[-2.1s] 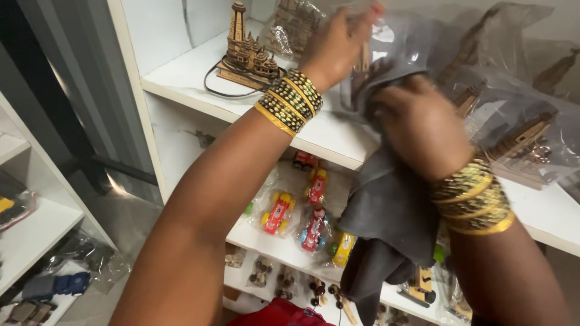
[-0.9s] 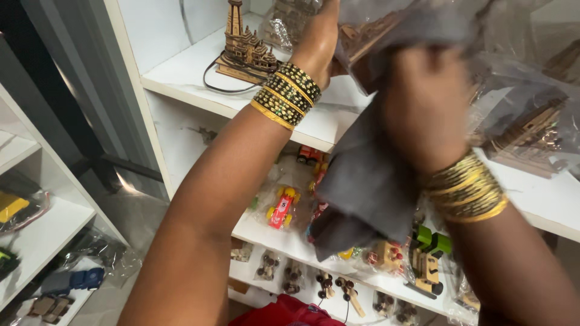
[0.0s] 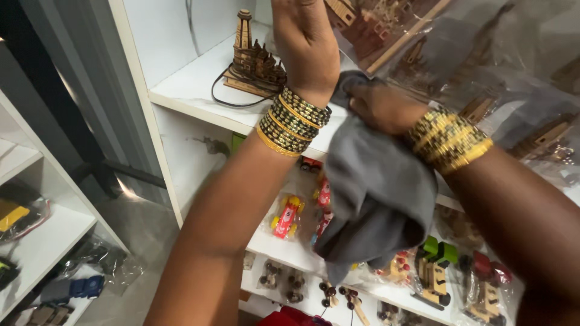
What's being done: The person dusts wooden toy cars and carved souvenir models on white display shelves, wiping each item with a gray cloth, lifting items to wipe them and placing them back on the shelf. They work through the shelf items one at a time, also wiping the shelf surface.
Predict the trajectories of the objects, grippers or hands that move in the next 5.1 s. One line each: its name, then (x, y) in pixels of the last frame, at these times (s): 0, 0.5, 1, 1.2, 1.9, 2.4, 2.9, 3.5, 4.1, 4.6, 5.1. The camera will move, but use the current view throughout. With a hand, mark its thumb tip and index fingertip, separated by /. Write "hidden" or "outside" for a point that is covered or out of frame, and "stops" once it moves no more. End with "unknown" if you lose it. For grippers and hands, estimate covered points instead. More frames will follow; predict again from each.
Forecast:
gray cloth: (376, 186) (372, 204) (416, 236) (406, 239) (353, 203) (359, 213) (380, 297) (352, 310) outside (397, 325) outside
wooden temple model with black cord: (254, 63) (254, 63) (254, 63) (254, 63) (254, 63) (247, 50) (323, 278) (337, 271) (356, 281) (356, 316) (365, 306)
wooden temple model in clear box: (381, 27) (393, 47) (386, 79) (396, 89) (347, 90) stops
left hand: outside (341, 5)/(330, 22) (399, 26)/(368, 14) (414, 43)/(390, 25) (258, 74)/(238, 27) (260, 72)/(242, 34) (310, 291)/(325, 253) (337, 287)/(344, 271) (354, 294)/(357, 272) (347, 322)/(356, 302) (348, 317)/(357, 301)
right hand: (356, 104)/(354, 97) (345, 145)/(333, 136) (411, 169)/(403, 149) (404, 168)/(396, 147) (363, 140)/(361, 126) (392, 169)/(400, 147) (402, 293)/(436, 281) (373, 312)/(369, 281) (417, 316)/(405, 290) outside/(404, 321) (442, 312)/(423, 285)

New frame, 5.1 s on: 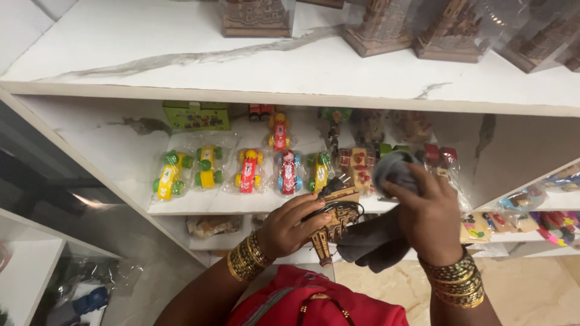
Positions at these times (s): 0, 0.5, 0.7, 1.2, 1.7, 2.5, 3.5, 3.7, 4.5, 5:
gray cloth: (381, 222) (365, 218) (365, 225) (358, 221) (309, 228) (318, 232) (331, 231) (319, 239) (381, 232) (356, 251)
wooden temple model with black cord: (335, 217) (324, 205) (318, 195) (312, 189) (314, 186) (310, 188) (315, 186) (317, 190) (335, 225) (325, 239)
left hand: (325, 232)/(327, 216) (326, 225)/(313, 189) (312, 209)/(309, 185) (289, 188)/(312, 183) (290, 186)/(312, 183) (303, 190)/(311, 180) (319, 206)/(298, 178) (320, 208)/(297, 178) (320, 234)/(311, 218) (310, 240)/(312, 234)
right hand: (399, 199)/(379, 184) (386, 204)/(367, 189) (391, 196)/(382, 178) (374, 195)/(372, 178) (319, 235)/(304, 220) (333, 218)/(331, 210) (350, 214)/(345, 199) (334, 226)/(326, 212) (411, 210)/(413, 199) (376, 227)/(360, 206)

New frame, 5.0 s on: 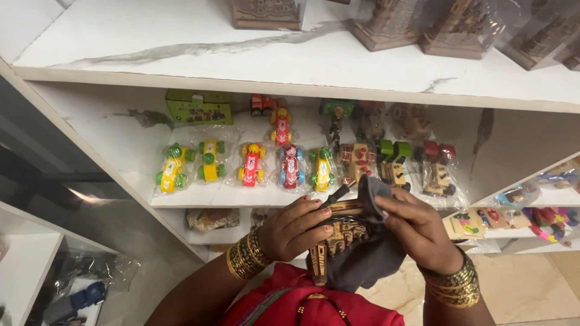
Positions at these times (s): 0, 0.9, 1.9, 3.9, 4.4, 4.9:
gray cloth: (370, 245) (356, 237) (419, 218) hidden (369, 202) (373, 215)
wooden temple model with black cord: (339, 232) (323, 200) (302, 146) outside (145, 7) (145, 7)
wooden temple model in clear box: (268, 13) (268, 13) (268, 13) (268, 13) (268, 13) outside
left hand: (324, 234)/(327, 227) (312, 213)/(312, 187) (302, 168)/(287, 129) (148, 3)/outside outside outside
right hand: (390, 221)/(374, 200) (367, 203)/(359, 185) (420, 197)/(418, 185) unknown

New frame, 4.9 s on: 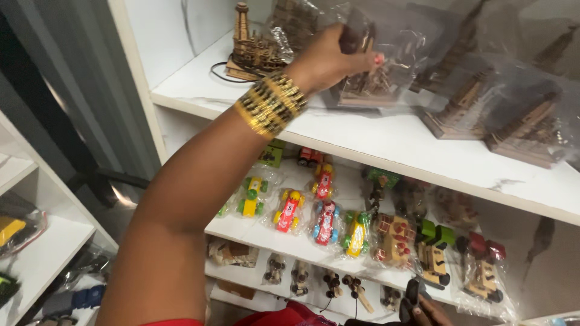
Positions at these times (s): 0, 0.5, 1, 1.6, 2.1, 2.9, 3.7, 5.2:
gray cloth: (408, 303) outside outside outside outside outside outside outside
wooden temple model in clear box: (376, 71) (411, 254) (419, 289) (428, 304) (437, 321) outside (455, 323) outside
left hand: (380, 63)/(362, 50) (395, 249)/(393, 229) (405, 288)/(403, 270) (413, 300)/(411, 275) (414, 311)/(418, 303) outside/(440, 279) outside/(428, 281) outside
right hand: (407, 294)/(407, 276) outside/(462, 321) outside/(403, 316) outside outside outside outside outside/(479, 324)

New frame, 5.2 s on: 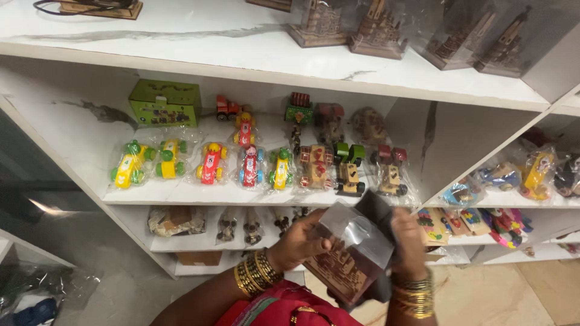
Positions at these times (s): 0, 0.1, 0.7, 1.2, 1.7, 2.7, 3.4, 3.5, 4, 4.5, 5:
gray cloth: (379, 226) (374, 226) (355, 204) (325, 246) (302, 228) (289, 233) (320, 256) (324, 256) (341, 245) (352, 245) (355, 237)
wooden temple model in clear box: (346, 254) (345, 260) (352, 250) (301, 177) outside (225, 17) stops
wooden temple model in clear box: (321, 22) (321, 22) (321, 22) (321, 22) (321, 22) (321, 22) outside outside (321, 206) (333, 219) (341, 222)
left hand: (326, 244)/(340, 220) (325, 239)/(339, 224) (330, 227)/(340, 217) (277, 172)/(273, 150) outside (298, 15)/outside outside (317, 17)/outside (316, 207)/(308, 182) (341, 231)/(321, 197) (343, 243)/(334, 208)
right hand: (395, 217)/(379, 206) (376, 228)/(360, 208) (357, 215)/(354, 199) (328, 227)/(317, 221) (307, 216)/(299, 210) (296, 218)/(289, 219) (329, 242)/(319, 241) (332, 240)/(323, 238) (362, 216)/(366, 206) (364, 231)/(364, 215) (363, 243)/(359, 221)

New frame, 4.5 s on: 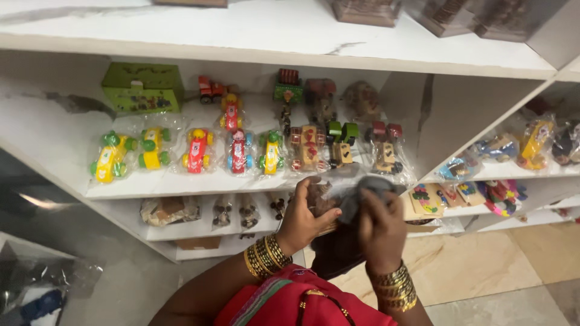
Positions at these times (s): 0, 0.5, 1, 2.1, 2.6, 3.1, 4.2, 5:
gray cloth: (349, 226) (352, 218) (353, 247) (349, 248) (323, 245) (300, 248) (356, 125) (328, 105)
wooden temple model in clear box: (190, 3) (190, 3) (190, 3) (190, 3) (190, 3) (190, 3) hidden outside
wooden temple model in clear box: (328, 201) (336, 203) (345, 209) (336, 199) (333, 187) (336, 175) outside outside
left hand: (337, 213)/(314, 178) (340, 224)/(329, 189) (335, 225)/(325, 198) (320, 198)/(311, 166) (315, 195)/(302, 162) (327, 186)/(302, 144) unknown
right hand: (362, 211)/(360, 195) (360, 224)/(355, 202) (367, 223)/(359, 199) (376, 201)/(367, 191) (344, 201)/(326, 187) (305, 214)/(296, 200) outside (310, 1)/(319, 0)

